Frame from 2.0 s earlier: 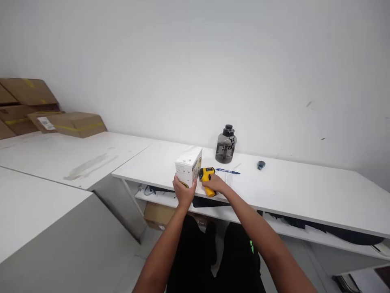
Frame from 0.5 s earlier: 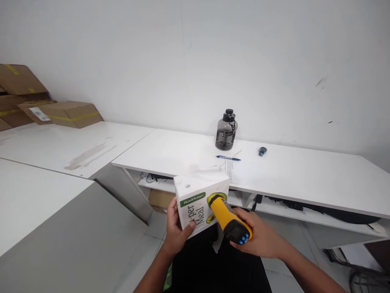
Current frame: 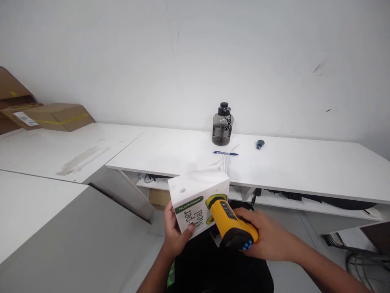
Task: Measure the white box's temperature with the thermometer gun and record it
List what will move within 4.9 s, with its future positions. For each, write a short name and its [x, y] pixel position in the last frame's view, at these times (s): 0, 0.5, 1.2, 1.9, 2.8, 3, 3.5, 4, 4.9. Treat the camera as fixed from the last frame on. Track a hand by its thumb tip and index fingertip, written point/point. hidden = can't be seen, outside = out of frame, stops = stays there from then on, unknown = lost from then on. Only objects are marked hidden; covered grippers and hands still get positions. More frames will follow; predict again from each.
white box with avocado print: [198, 202] [198, 202] [200, 204] [208, 199] [211, 202] [210, 202] [181, 165] [182, 154] [182, 153]
yellow and black thermometer gun: [230, 225] [231, 225] [234, 228] [238, 210] [238, 210] [238, 210] [245, 188] [238, 180] [199, 159]
left hand: [191, 222]/[175, 201] [191, 223]/[175, 201] [192, 225]/[175, 201] [200, 216]/[184, 195] [204, 215]/[190, 197] [203, 215]/[190, 197] [185, 176]/[164, 169] [190, 169]/[169, 163] [188, 164]/[168, 160]
right hand: [244, 250]/[229, 226] [245, 248]/[229, 223] [249, 249]/[231, 224] [243, 233]/[238, 221] [242, 230]/[237, 218] [241, 230]/[238, 219] [246, 198]/[236, 187] [235, 188]/[229, 190] [196, 165]/[205, 154]

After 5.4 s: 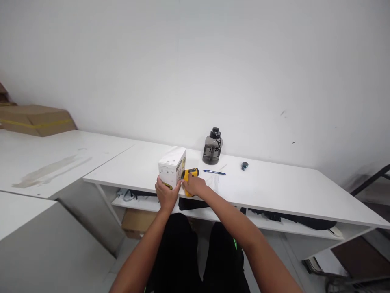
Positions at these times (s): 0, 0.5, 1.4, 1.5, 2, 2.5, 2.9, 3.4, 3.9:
blue pen: [214, 172] [213, 171] [229, 171] [229, 171] [228, 170] stops
right hand: [181, 182]/[188, 176] [220, 173]/[220, 175] [220, 174]/[223, 180] stops

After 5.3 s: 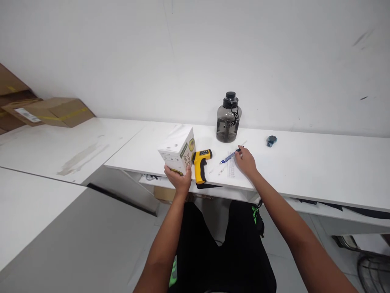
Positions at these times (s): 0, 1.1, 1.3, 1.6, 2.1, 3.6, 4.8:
white box with avocado print: [178, 151] [179, 151] [179, 151] [181, 163] [201, 212] [151, 198] [177, 150]
yellow and black thermometer gun: [200, 160] [201, 161] [206, 159] [221, 168] hidden [260, 198] [222, 199]
left hand: [188, 167]/[165, 163] [187, 167]/[167, 162] [187, 167]/[168, 162] [182, 179]/[164, 172] [187, 241]/[170, 209] [155, 214]/[131, 210] [186, 164]/[165, 161]
right hand: [236, 152]/[237, 146] [192, 169]/[201, 167] [201, 161]/[203, 161] [218, 178]/[215, 170] unknown

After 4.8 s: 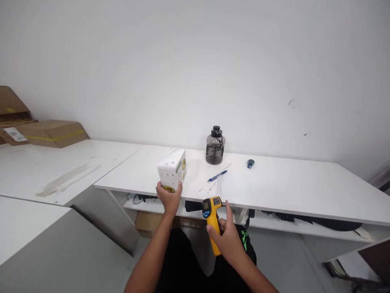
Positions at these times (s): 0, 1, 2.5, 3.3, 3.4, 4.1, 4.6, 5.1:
yellow and black thermometer gun: [211, 214] [190, 181] stops
blue pen: [218, 176] [218, 176] [231, 173] stops
right hand: [210, 222]/[228, 201] [213, 173]/[211, 165] [224, 174]/[227, 181] [225, 175]/[229, 181] [225, 175]/[230, 181] [225, 175]/[230, 181] [226, 175]/[230, 181] [228, 169]/[228, 176]

